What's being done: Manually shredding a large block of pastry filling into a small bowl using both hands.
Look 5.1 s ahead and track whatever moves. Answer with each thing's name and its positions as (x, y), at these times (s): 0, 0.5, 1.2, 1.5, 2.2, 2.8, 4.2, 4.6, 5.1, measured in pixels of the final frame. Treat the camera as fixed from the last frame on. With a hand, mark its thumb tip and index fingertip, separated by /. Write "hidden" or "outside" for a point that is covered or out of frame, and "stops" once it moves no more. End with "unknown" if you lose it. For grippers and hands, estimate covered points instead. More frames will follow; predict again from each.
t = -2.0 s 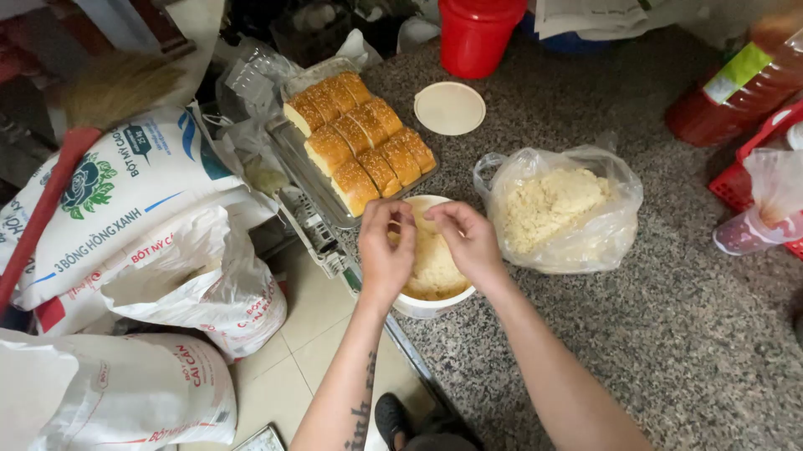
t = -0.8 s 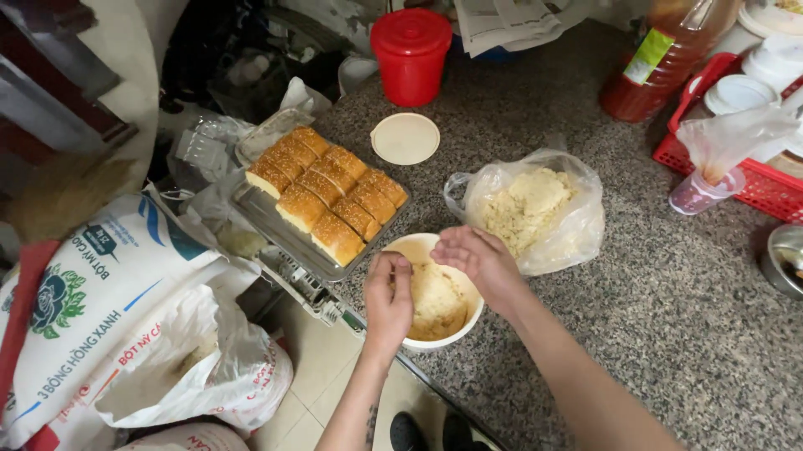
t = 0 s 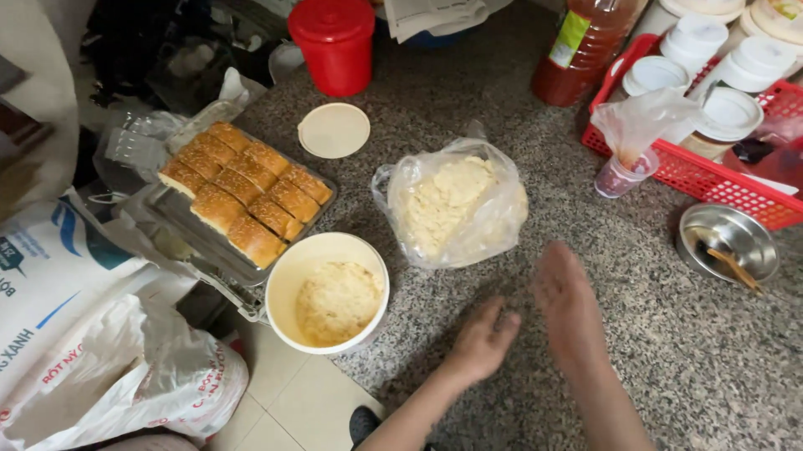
white paper bowl: (327, 293) (327, 293) (327, 293) (357, 300) (348, 306) stops
small chunk of pale pastry filling: hidden hidden (439, 193) (421, 193) (347, 262) (358, 258) (346, 259) stops
left hand: (515, 315)/(499, 300) (404, 226)/(393, 205) (351, 267)/(323, 232) (329, 266)/(332, 233) (347, 271)/(351, 259) (345, 264)/(346, 258) (335, 261)/(341, 254) (340, 262)/(345, 262) (344, 266)/(343, 258)
right hand: (566, 259)/(556, 241) (451, 216)/(448, 209) (437, 190)/(439, 182) (431, 192)/(420, 178) (354, 269)/(346, 241) (356, 255)/(349, 241) (352, 256)/(348, 255) stops

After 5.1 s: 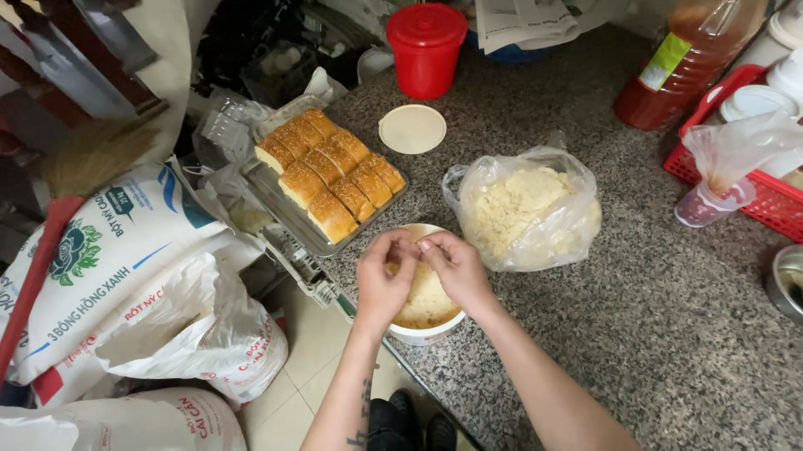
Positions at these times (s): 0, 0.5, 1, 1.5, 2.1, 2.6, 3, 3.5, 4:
small chunk of pale pastry filling: (419, 247) (425, 242) (423, 242) (439, 251) (433, 249) (419, 244) (422, 242) (421, 243) (439, 248)
right hand: (425, 244)/(416, 246) (431, 239)/(423, 241) (432, 240)/(423, 245) (421, 255)/(429, 229) (438, 252)/(422, 227) (424, 248)/(419, 245) stops

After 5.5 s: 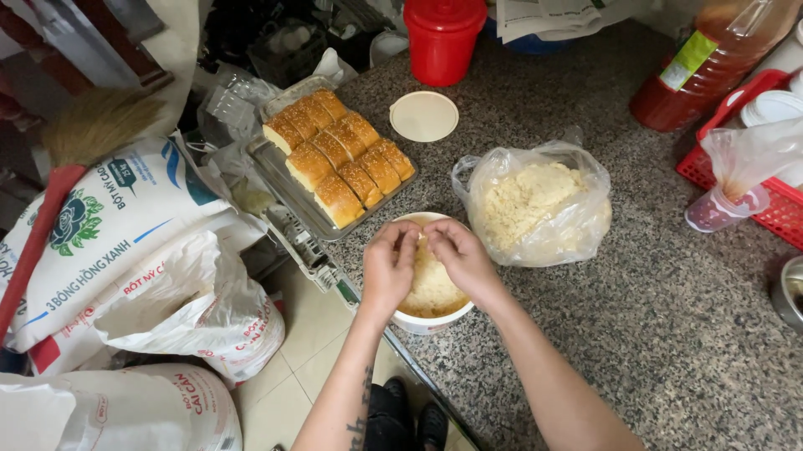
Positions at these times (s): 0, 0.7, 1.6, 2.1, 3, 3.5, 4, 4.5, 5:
small chunk of pale pastry filling: (423, 232) (426, 233) (433, 231) (440, 232) (487, 250) (487, 239) stops
left hand: (414, 235)/(422, 235) (421, 239)/(424, 243) (424, 242)/(422, 237) (414, 232)/(418, 236) (482, 254)/(487, 248) (479, 241)/(484, 241) (477, 237)/(480, 241) (471, 232)/(476, 238) (483, 244)/(480, 248)
right hand: (434, 237)/(423, 228) (436, 235)/(430, 238) (439, 231)/(431, 235) (444, 227)/(436, 234) (489, 259)/(488, 225) (489, 244)/(483, 243) (499, 235)/(490, 243) (494, 243)/(487, 239) (487, 247)/(482, 244)

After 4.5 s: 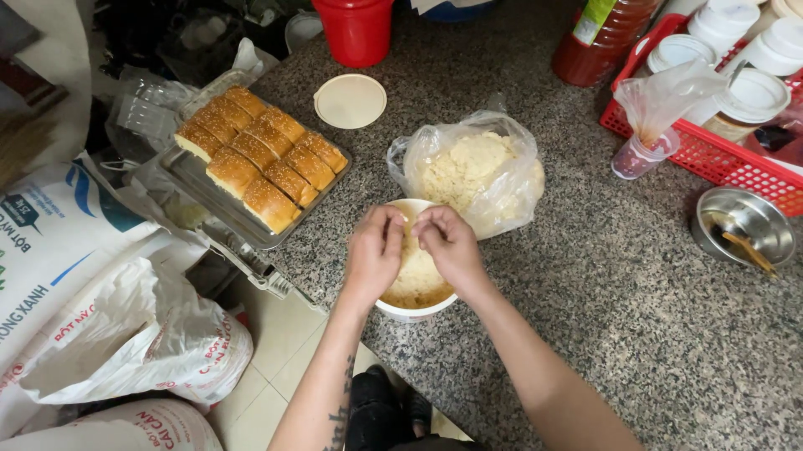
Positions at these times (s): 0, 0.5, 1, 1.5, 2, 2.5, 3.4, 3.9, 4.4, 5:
left hand: (396, 219)/(404, 224) (412, 228)/(410, 233) (405, 230)/(403, 234) (405, 233)/(403, 233) (398, 229)/(397, 224) (404, 230)/(402, 232) (407, 230)/(405, 230) (393, 227)/(393, 223) (406, 230)/(405, 232) (407, 228)/(403, 226)

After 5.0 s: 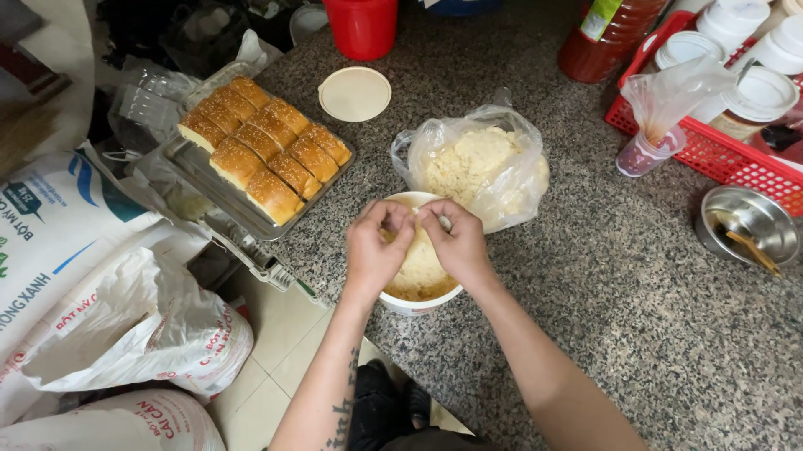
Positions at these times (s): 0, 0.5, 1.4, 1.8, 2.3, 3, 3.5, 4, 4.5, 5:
small chunk of pale pastry filling: (417, 213) (422, 214) (419, 212) (424, 215) (421, 217) (431, 225) (418, 219) (408, 218) (401, 221) (385, 225)
left hand: (412, 222)/(408, 220) (401, 217)/(403, 218) (417, 221)/(413, 216) (407, 220)/(407, 221) (415, 225)/(414, 225) (410, 221)/(418, 215) (412, 222)/(415, 219) (403, 223)/(405, 212) (401, 234)/(398, 237) (375, 235)/(375, 233)
right hand: (424, 213)/(418, 214) (428, 208)/(421, 210) (425, 213)/(419, 214) (427, 214)/(423, 214) (426, 222)/(419, 219) (432, 229)/(429, 190) (431, 221)/(417, 210) (415, 221)/(409, 222) (408, 226)/(403, 226) (398, 228)/(393, 225)

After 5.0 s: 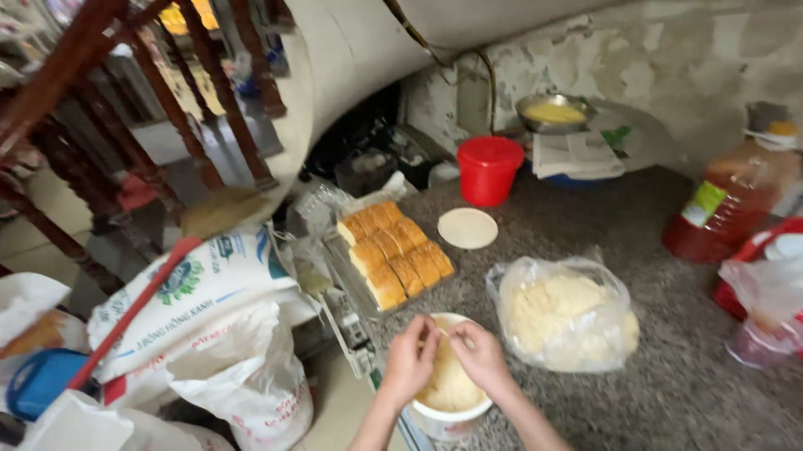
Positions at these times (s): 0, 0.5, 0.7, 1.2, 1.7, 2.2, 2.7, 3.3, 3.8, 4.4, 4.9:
small chunk of pale pastry filling: (445, 333) (449, 332) (449, 334) (445, 331) (448, 335) (459, 337) (457, 338) (477, 325) (461, 340) (443, 331) (453, 333)
right hand: (456, 342)/(452, 338) (463, 333)/(454, 327) (454, 338)/(449, 336) (449, 335)/(444, 334) (446, 339)/(442, 334) (454, 340)/(447, 334) (451, 342)/(446, 340) (471, 323)/(466, 319) (456, 345)/(455, 317) (460, 333)/(445, 327) (456, 327)/(449, 327)

